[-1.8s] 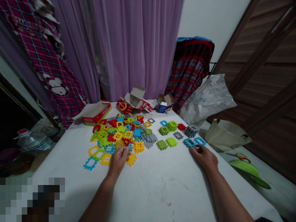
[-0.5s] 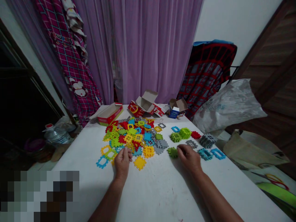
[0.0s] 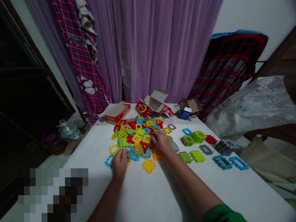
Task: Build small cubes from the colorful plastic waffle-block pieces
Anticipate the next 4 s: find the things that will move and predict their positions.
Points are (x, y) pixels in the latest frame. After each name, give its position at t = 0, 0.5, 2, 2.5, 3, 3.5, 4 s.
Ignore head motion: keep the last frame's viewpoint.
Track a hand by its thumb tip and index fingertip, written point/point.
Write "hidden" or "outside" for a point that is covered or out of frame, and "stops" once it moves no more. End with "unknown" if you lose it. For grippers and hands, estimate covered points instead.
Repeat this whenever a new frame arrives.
blue square waffle piece: (147, 131) (146, 129) (157, 156) (154, 152) (157, 153) (244, 162) (240, 161)
left hand: (126, 148)/(129, 154) (126, 147)/(130, 154) (154, 158)/(151, 158) (152, 155)/(148, 157) (155, 157)/(151, 159) (156, 159)/(153, 159) (156, 160)/(153, 159)
right hand: (153, 136)/(152, 135) (148, 130)/(149, 130) (162, 154)/(163, 160) (159, 162)/(159, 156) (160, 161)/(163, 156) (245, 166)/(250, 168) (243, 168)/(248, 168)

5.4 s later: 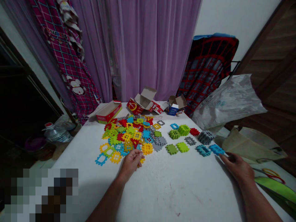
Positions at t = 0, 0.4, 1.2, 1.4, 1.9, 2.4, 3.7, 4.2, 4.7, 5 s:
left hand: (143, 153)/(142, 154) (143, 153)/(142, 154) (139, 156)/(138, 158) (138, 154)/(137, 156) (134, 152)/(134, 153) (128, 152)/(130, 153) (138, 156)/(138, 153) stops
right hand: (218, 154)/(224, 154) (218, 153)/(224, 154) (221, 152)/(223, 153) (222, 153)/(224, 153) (226, 155)/(224, 153) (153, 139)/(155, 139) (149, 158)/(146, 158) (149, 159)/(148, 157) (145, 161)/(147, 156) (146, 161)/(148, 158)

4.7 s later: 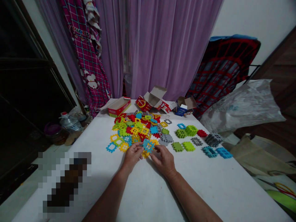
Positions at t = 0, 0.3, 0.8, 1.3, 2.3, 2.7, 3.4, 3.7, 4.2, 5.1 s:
blue waffle piece with square hole: (148, 146) (149, 146) (192, 146) (210, 149) stops
left hand: (145, 147)/(143, 144) (146, 147)/(144, 144) (145, 147)/(144, 145) (145, 148)/(143, 146) (145, 148)/(144, 146) (145, 148)/(144, 146) (125, 138)/(125, 141) (126, 137)/(126, 141) (129, 138)/(129, 141) (129, 138)/(130, 141)
right hand: (152, 153)/(154, 149) (152, 153)/(155, 151) (193, 152)/(197, 151) (215, 153)/(218, 156) (212, 155)/(216, 156) (212, 155)/(216, 156) (163, 145)/(162, 144) (146, 144)/(146, 138) (158, 128)/(158, 125) (152, 124)/(154, 122)

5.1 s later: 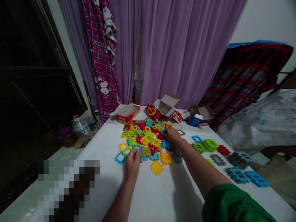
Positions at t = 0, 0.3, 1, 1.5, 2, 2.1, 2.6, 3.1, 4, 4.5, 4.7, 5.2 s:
blue waffle piece with cutouts: (163, 131) (166, 130) (176, 162) (176, 162) (176, 163) (177, 162) (198, 164) (187, 166) (198, 169) (264, 178) (263, 177) (260, 177)
right hand: (163, 133)/(165, 131) (163, 134)/(164, 127) (180, 166)/(181, 163) (177, 171)/(180, 167) (178, 170)/(180, 166) (179, 170)/(181, 166) (199, 171)/(202, 169) (193, 172)/(192, 170) (201, 177)/(205, 174) (267, 185)/(270, 186) (267, 185)/(269, 185) (263, 184)/(265, 184)

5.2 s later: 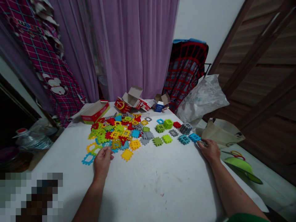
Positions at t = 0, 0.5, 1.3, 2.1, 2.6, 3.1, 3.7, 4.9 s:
left hand: (111, 147)/(111, 149) (111, 147)/(111, 149) (111, 146)/(111, 149) (111, 146)/(112, 149) (107, 146)/(111, 149) (100, 144)/(107, 147) (93, 145)/(101, 147) (90, 146)/(100, 147)
right hand: (198, 141)/(199, 141) (196, 141)/(200, 141) (193, 141)/(199, 141) (200, 141)/(205, 139) (188, 135)/(188, 130) (130, 128)/(129, 129) (112, 135)/(112, 133) (105, 133)/(107, 129)

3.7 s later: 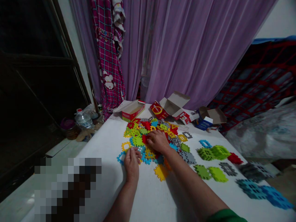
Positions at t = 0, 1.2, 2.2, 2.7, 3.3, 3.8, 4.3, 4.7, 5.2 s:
lime green waffle piece: (144, 131) (141, 132) (157, 139) (179, 141) (174, 150) (167, 146) stops
right hand: (147, 140)/(147, 137) (141, 135)/(143, 131) (162, 137)/(159, 139) (181, 144)/(177, 142) (169, 155)/(172, 148) (175, 148)/(169, 137) (165, 149)/(170, 143) (167, 149)/(167, 140) (170, 150)/(165, 139)

